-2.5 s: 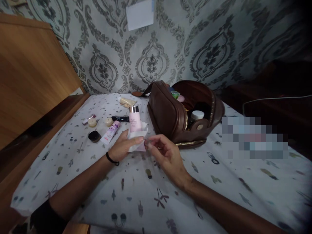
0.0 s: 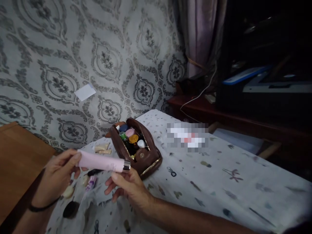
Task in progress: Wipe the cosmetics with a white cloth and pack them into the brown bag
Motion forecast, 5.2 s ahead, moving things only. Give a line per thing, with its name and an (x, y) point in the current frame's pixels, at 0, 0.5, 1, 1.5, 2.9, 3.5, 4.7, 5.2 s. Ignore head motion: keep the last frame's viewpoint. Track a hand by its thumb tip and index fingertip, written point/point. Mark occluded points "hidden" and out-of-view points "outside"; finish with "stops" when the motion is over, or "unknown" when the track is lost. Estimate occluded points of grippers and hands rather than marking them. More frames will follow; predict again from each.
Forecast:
pink tube with silver cap: (103, 162) (110, 117) (118, 124) (121, 129) stops
black tube with silver cap: (95, 172) (95, 172) (95, 172) (95, 172) (95, 172) (100, 170) (110, 186) (111, 180)
left hand: (83, 155)/(80, 159) (103, 107)/(99, 111) (119, 115)/(114, 118) (121, 128)/(120, 131) (84, 172)/(87, 172) (96, 176)/(98, 169) (105, 189)/(111, 178) (102, 183)/(100, 175)
right hand: (112, 174)/(109, 170) (116, 174)/(112, 177) (114, 178)/(112, 181) (111, 181)/(112, 183) (106, 198)/(111, 197) (106, 206)/(112, 203) (104, 200)/(106, 185) (109, 189)/(112, 176)

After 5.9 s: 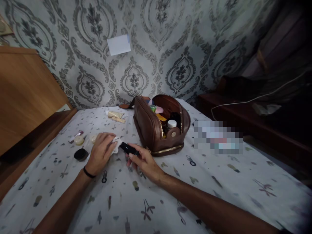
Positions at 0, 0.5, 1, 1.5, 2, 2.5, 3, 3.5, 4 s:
white cloth: (116, 144) (105, 145) (105, 153) (114, 154) (117, 158) (118, 151) (113, 150) (110, 156) hidden
black tube with silver cap: (128, 149) (121, 153) (119, 152) (119, 152) (121, 147) (126, 141) (127, 141) (127, 141) (130, 138)
left hand: (117, 143)/(118, 144) (108, 135)/(107, 136) (103, 129)/(109, 136) (112, 135)/(117, 143) (119, 145)/(122, 137) (125, 146)/(123, 148) (116, 140)/(115, 145) (111, 137)/(113, 143) (125, 154)/(125, 153)
right hand: (127, 154)/(124, 144) (125, 159)/(120, 148) (123, 162)/(119, 150) (124, 165)/(121, 153) (124, 162)/(124, 152) (126, 154)/(128, 146) (126, 154)/(129, 147) (127, 154)/(129, 146) (129, 152)/(132, 143)

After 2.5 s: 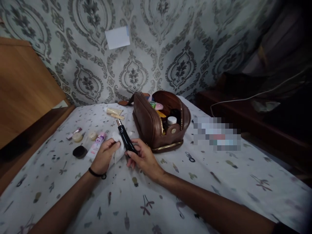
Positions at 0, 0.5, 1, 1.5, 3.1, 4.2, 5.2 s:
white cloth: (117, 148) (113, 147) (109, 153) hidden (113, 144) (110, 152) (111, 170)
black tube with silver cap: (126, 138) (126, 138) (127, 137) (129, 135) (125, 138) (117, 149) (114, 165)
left hand: (124, 143)/(122, 145) (115, 137)/(114, 142) (110, 134)/(113, 140) (125, 150)/(124, 150) (112, 134)/(111, 137) (114, 136)/(115, 135) (125, 157)/(128, 152)
right hand: (126, 151)/(128, 143) (126, 151)/(128, 143) (126, 151)/(129, 143) (128, 149)/(131, 140) (126, 152)/(127, 143) (121, 165)/(125, 156) (130, 148)/(128, 143)

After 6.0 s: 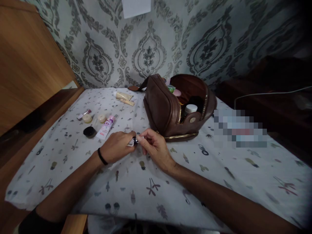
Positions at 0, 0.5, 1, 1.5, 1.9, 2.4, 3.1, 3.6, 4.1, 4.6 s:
white cloth: (131, 142) (127, 140) (116, 132) (116, 133) (117, 134) (117, 136) (115, 151) (115, 147) (119, 151) (105, 151)
black tube with silver cap: (133, 141) (130, 137) (126, 132) (128, 138) (132, 142) (127, 134) (142, 136) (141, 136) (137, 156) (129, 157)
left hand: (133, 143)/(133, 143) (130, 137)/(127, 136) (115, 127)/(117, 126) (126, 131)/(125, 134) (133, 139)/(131, 140) (125, 131)/(118, 131) (127, 123)/(123, 135) (123, 119)/(124, 128) (131, 125)/(132, 130) (129, 121)/(128, 126)
right hand: (136, 136)/(139, 141) (136, 140)/(135, 138) (137, 135)/(141, 142) (135, 136)/(141, 150) (131, 144)/(137, 149) (136, 135)/(140, 140) (134, 141)/(132, 131) (140, 132)/(137, 137) (126, 152)/(138, 159) (124, 162)/(135, 165)

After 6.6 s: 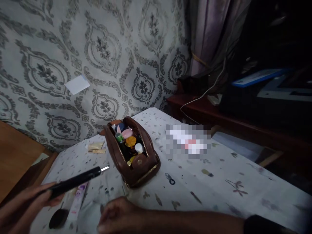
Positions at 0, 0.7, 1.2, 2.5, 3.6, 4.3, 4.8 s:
black tube with silver cap: hidden (111, 123) (114, 130) hidden hidden hidden hidden
pink and purple patterned tube: (78, 201) (78, 201) (78, 201) (79, 182) (94, 187) stops
slim beige tube with silver cap: (98, 151) (98, 151) (98, 151) (98, 151) (97, 154) (106, 199) (102, 195)

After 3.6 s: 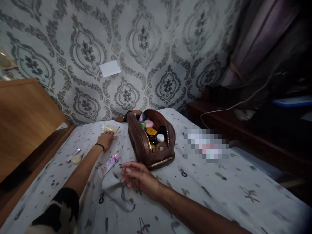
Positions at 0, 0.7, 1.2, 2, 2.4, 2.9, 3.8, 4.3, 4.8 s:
slim beige tube with silver cap: (113, 136) (125, 172) (119, 168) (120, 171) (119, 173) (119, 172) (120, 171) (120, 173) (119, 174)
left hand: (111, 137)/(114, 137) (128, 176)/(130, 172) (110, 172)/(109, 167) (96, 162)/(103, 165) (99, 163)/(100, 174) (99, 164)/(98, 172) (95, 159)/(92, 173) (97, 160)/(94, 173) (99, 163)/(97, 172)
right hand: (126, 170)/(122, 168) (130, 169)/(125, 173) (133, 167)/(125, 170) (122, 177)/(123, 179) (120, 179)/(122, 181) (119, 179)/(121, 180) (121, 177)/(121, 178) (121, 178)/(121, 179) (120, 180)/(121, 182)

